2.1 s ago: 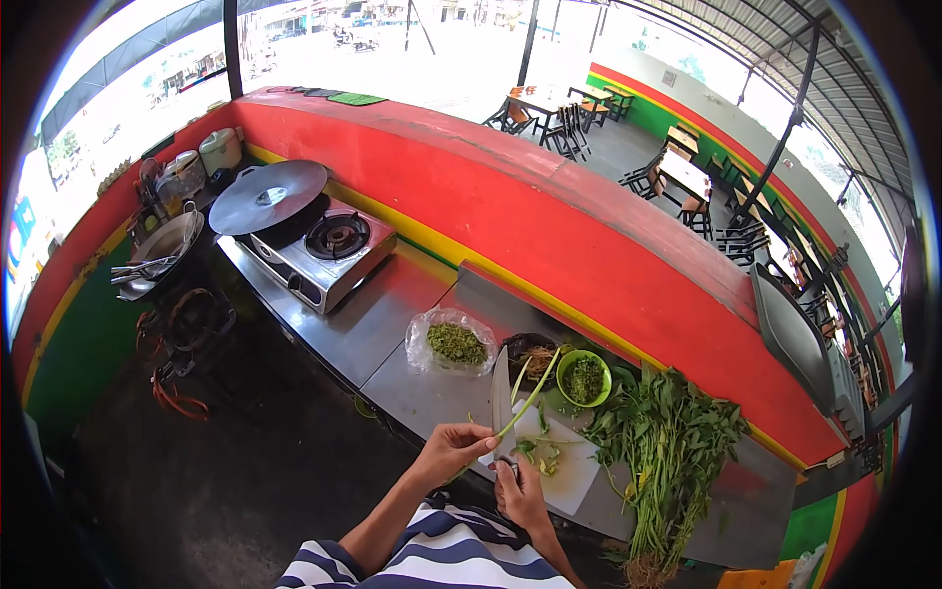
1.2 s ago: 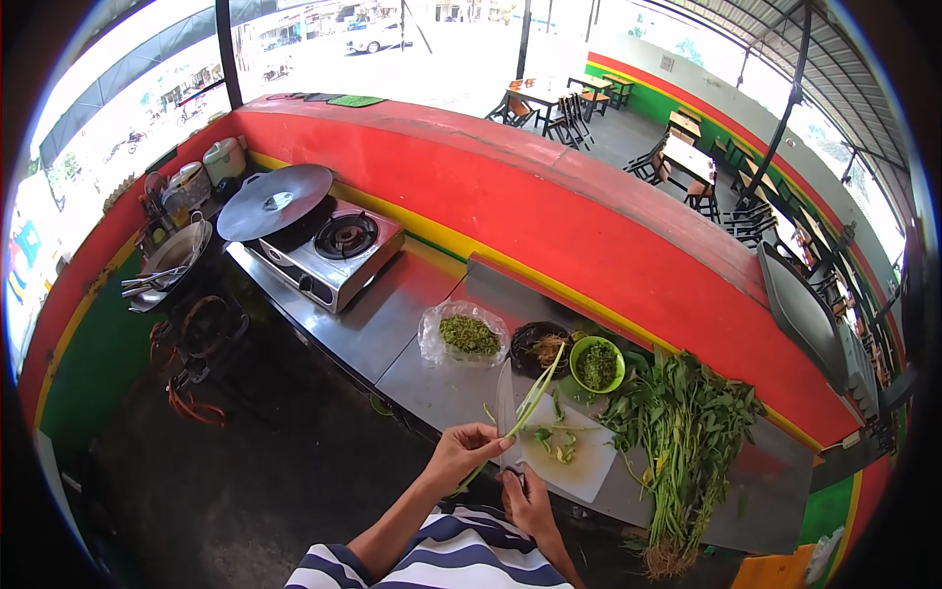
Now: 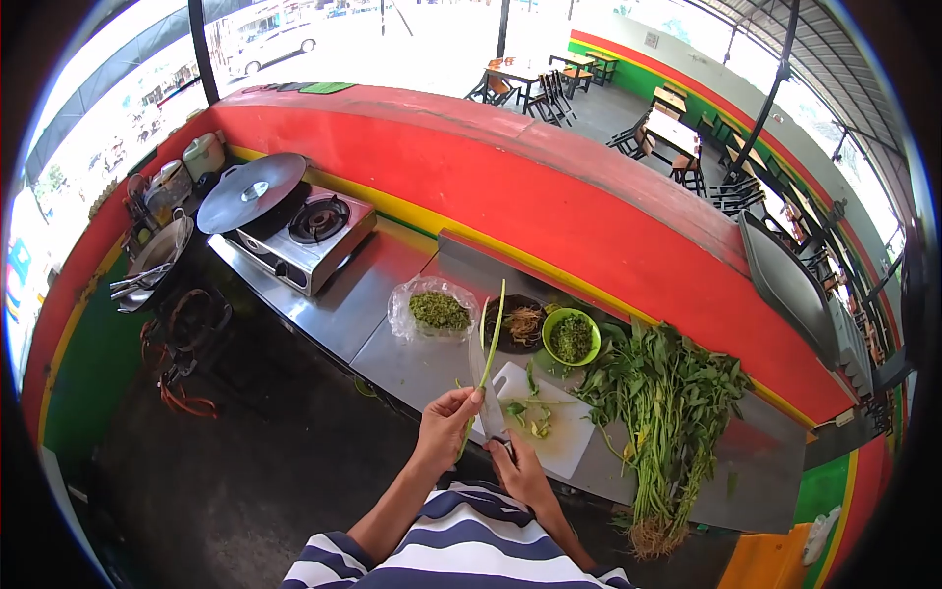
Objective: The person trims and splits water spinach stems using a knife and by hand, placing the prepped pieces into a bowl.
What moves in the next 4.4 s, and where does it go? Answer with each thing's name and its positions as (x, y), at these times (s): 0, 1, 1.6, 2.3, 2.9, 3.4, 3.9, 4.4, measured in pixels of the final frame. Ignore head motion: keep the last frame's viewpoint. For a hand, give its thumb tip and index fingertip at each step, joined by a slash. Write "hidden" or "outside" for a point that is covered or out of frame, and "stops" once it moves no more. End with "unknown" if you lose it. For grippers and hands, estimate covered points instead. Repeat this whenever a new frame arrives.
kitchen knife: (489, 403) (505, 429) (471, 458) (507, 542) (501, 553) (483, 552) (496, 550) (492, 562)
forked water spinach stem: (484, 375) (505, 391) (479, 432) (525, 540) (518, 563) (505, 558) (514, 553) (503, 551)
left hand: (474, 397)/(479, 393) (490, 414)/(500, 407) (459, 457)/(468, 454) (499, 562)/(502, 553) (498, 582)/(498, 577) (485, 580)/(484, 576) (493, 577)/(494, 569) (489, 579)/(492, 575)
right hand: (492, 445)/(489, 449) (495, 473)/(492, 477) (473, 502)/(472, 504) (501, 581)/(498, 582) outside outside outside outside

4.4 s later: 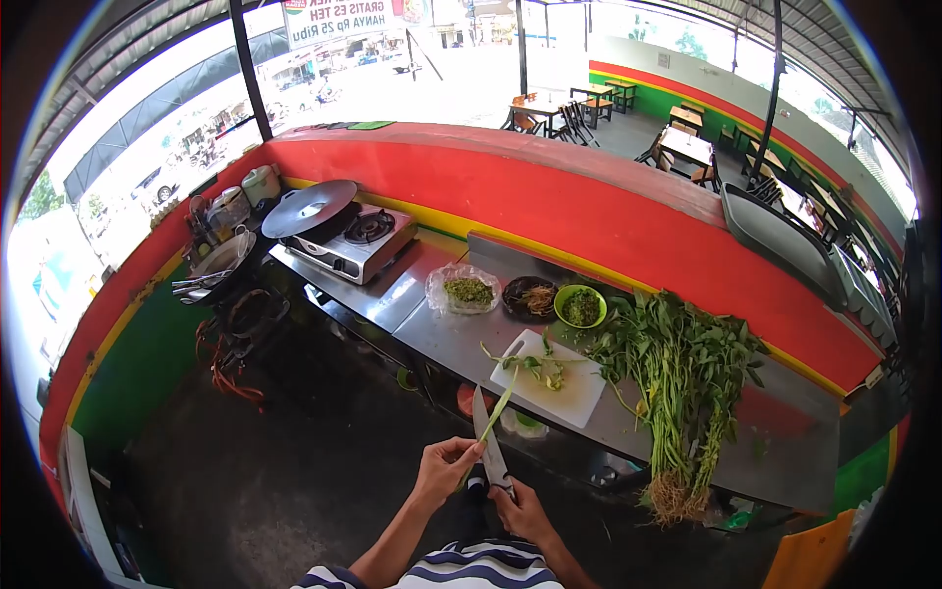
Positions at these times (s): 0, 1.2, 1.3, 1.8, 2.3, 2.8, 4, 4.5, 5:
kitchen knife: (490, 448) (507, 414) (503, 405) (503, 331) (548, 305) (558, 321) (592, 458) (591, 472) (589, 487)
forked water spinach stem: (495, 415) (512, 394) (508, 380) (513, 309) (558, 307) (571, 311) (617, 457) (614, 453) (616, 462)
left hand: (481, 444)/(486, 447) (498, 411)/(501, 412) (494, 399)/(497, 399) (493, 326)/(494, 327) (534, 314)/(540, 317) (542, 328)/(546, 334) (584, 473)/(583, 477) (582, 476)/(587, 476) (589, 484)/(590, 487)
right hand: (493, 491)/(493, 498) (504, 450)/(504, 455) (500, 439)/(501, 446) (497, 356)/(498, 365) (532, 326)/(530, 333) (541, 351)/(537, 359) (573, 504)/(565, 511) (572, 512)/(563, 519) (568, 528)/(558, 534)

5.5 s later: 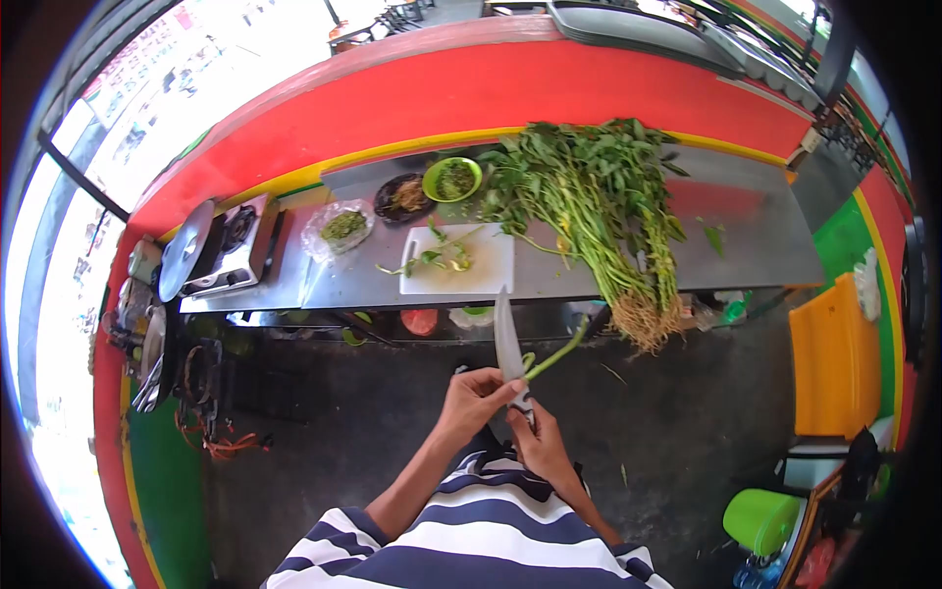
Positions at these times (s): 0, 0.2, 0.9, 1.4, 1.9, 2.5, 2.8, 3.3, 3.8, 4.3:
kitchen knife: (509, 355) (514, 347) (515, 348) (504, 350) (490, 357) (475, 366) (478, 372) (493, 373) (498, 373) (494, 336)
forked water spinach stem: (551, 361) (554, 367) (556, 354) (535, 347) (506, 323) (496, 331) (483, 341) (512, 344) (511, 339) (517, 328)
left hand: (518, 384)/(521, 384) (520, 382)/(525, 380) (508, 366)/(512, 353) (494, 373)/(497, 376) (483, 363)/(487, 366) (468, 372)/(476, 372) (471, 368)/(475, 362) (483, 377)/(484, 363) (491, 369)/(490, 359) (483, 341)/(486, 344)
right hand: (512, 412)/(509, 418) (514, 406)/(511, 409) (518, 401)/(518, 407) (509, 404)/(505, 410) (491, 408)/(492, 413) (478, 414)/(481, 415) (481, 419)/(485, 422) (495, 421)/(498, 426) (497, 423)/(497, 427) (491, 382)/(490, 386)

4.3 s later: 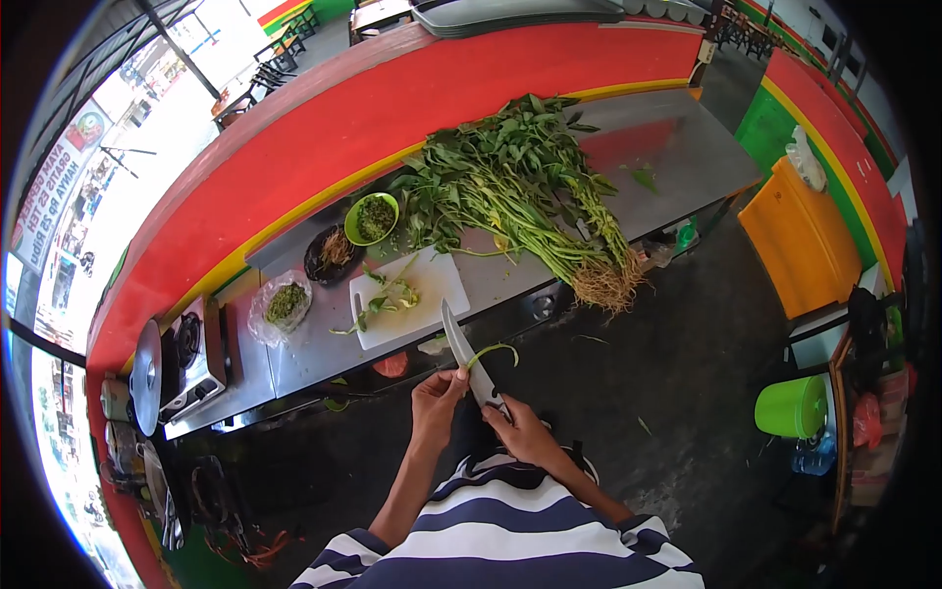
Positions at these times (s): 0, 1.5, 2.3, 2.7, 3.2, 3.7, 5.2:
kitchen knife: (471, 365) (341, 244) (374, 275) (371, 288) (362, 320) (377, 333) (438, 310)
forked water spinach stem: (490, 349) (355, 248) (372, 242) (368, 244) hidden hidden hidden
left hand: (462, 375)/(466, 376) (347, 255)/(352, 255) (363, 250)/(368, 251) (359, 251)/(364, 252) (332, 222)/(335, 222) (333, 247)/(336, 246) (403, 285)/(405, 276)
right hand: (486, 411)/(487, 414) (351, 277)/(360, 287) (377, 304)/(385, 317) (377, 319)/(386, 330) (374, 350)/(392, 354) (390, 361)/(409, 365) (442, 340)/(450, 326)

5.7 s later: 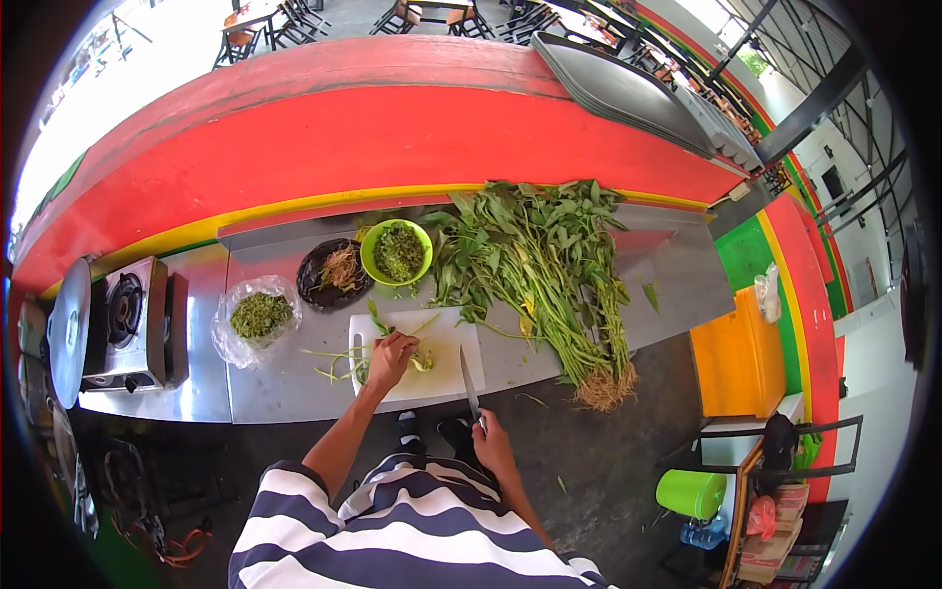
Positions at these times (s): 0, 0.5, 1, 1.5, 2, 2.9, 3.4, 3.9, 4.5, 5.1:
kitchen knife: (469, 386) (473, 389) (490, 398) (467, 384) (460, 375) (571, 455) (578, 505) (617, 503) (628, 495) (608, 495)
thin water spinach stem: (424, 325) (423, 319) (442, 310) (392, 302) (356, 371) (552, 576) outside (650, 580) (666, 559) (657, 543)
left hand: (413, 349)/(415, 342) (426, 325)/(425, 318) (437, 315)/(438, 311) (403, 294)/(400, 285) (367, 334)/(364, 325) (547, 500)/(550, 490) (581, 546)/(583, 539) (620, 535)/(623, 530) (631, 519)/(632, 511) (610, 518)/(611, 511)
right hand: (476, 424)/(482, 410) (479, 424)/(486, 411) (493, 434)/(500, 421) (476, 425)/(481, 411) (470, 418)/(467, 407) (585, 504)/(568, 486) (595, 538)/(581, 529) (630, 533)/(617, 525) (640, 527)/(627, 519) (624, 525)/(612, 518)

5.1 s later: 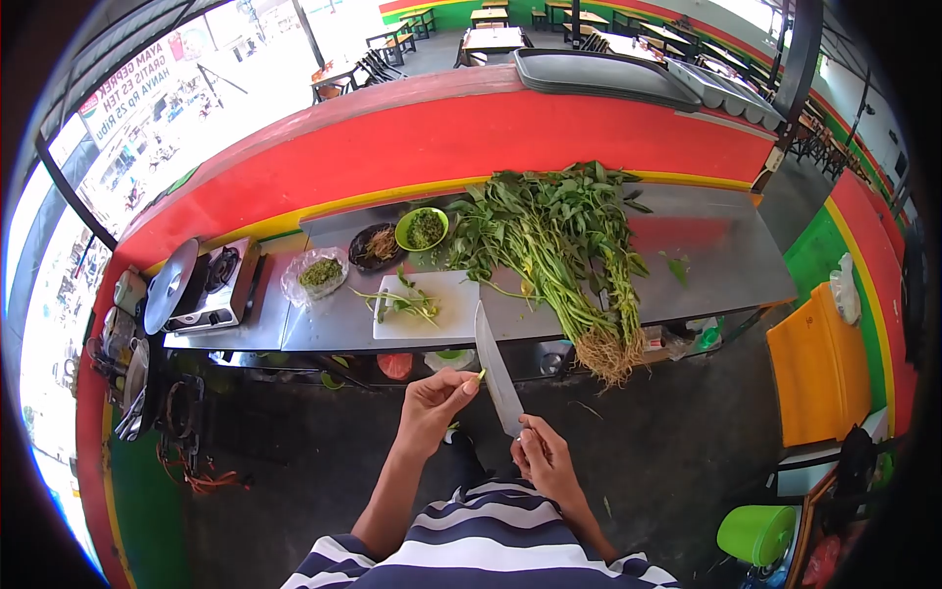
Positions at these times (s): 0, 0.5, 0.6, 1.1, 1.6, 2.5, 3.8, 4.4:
kitchen knife: (499, 380) (491, 357) (488, 357) (504, 381) (517, 403) (481, 430) (452, 415) (453, 422)
thin water spinach stem: (471, 386) (466, 373) (452, 406) (475, 434) (487, 439) (451, 440) (436, 464) (429, 451)
left hand: (473, 385)/(479, 379) (472, 377)/(475, 368) (467, 377)/(471, 369) (484, 400)/(492, 397) (498, 405)/(507, 402) (446, 394)/(455, 390) (444, 435)/(444, 423) (430, 414)/(436, 410)
right hand: (523, 434)/(512, 424) (511, 411)/(501, 398) (508, 412)/(499, 399) (525, 438)/(516, 424) (537, 461)/(529, 446) (510, 480)/(502, 464) (479, 468)/(470, 455) (480, 475)/(474, 461)

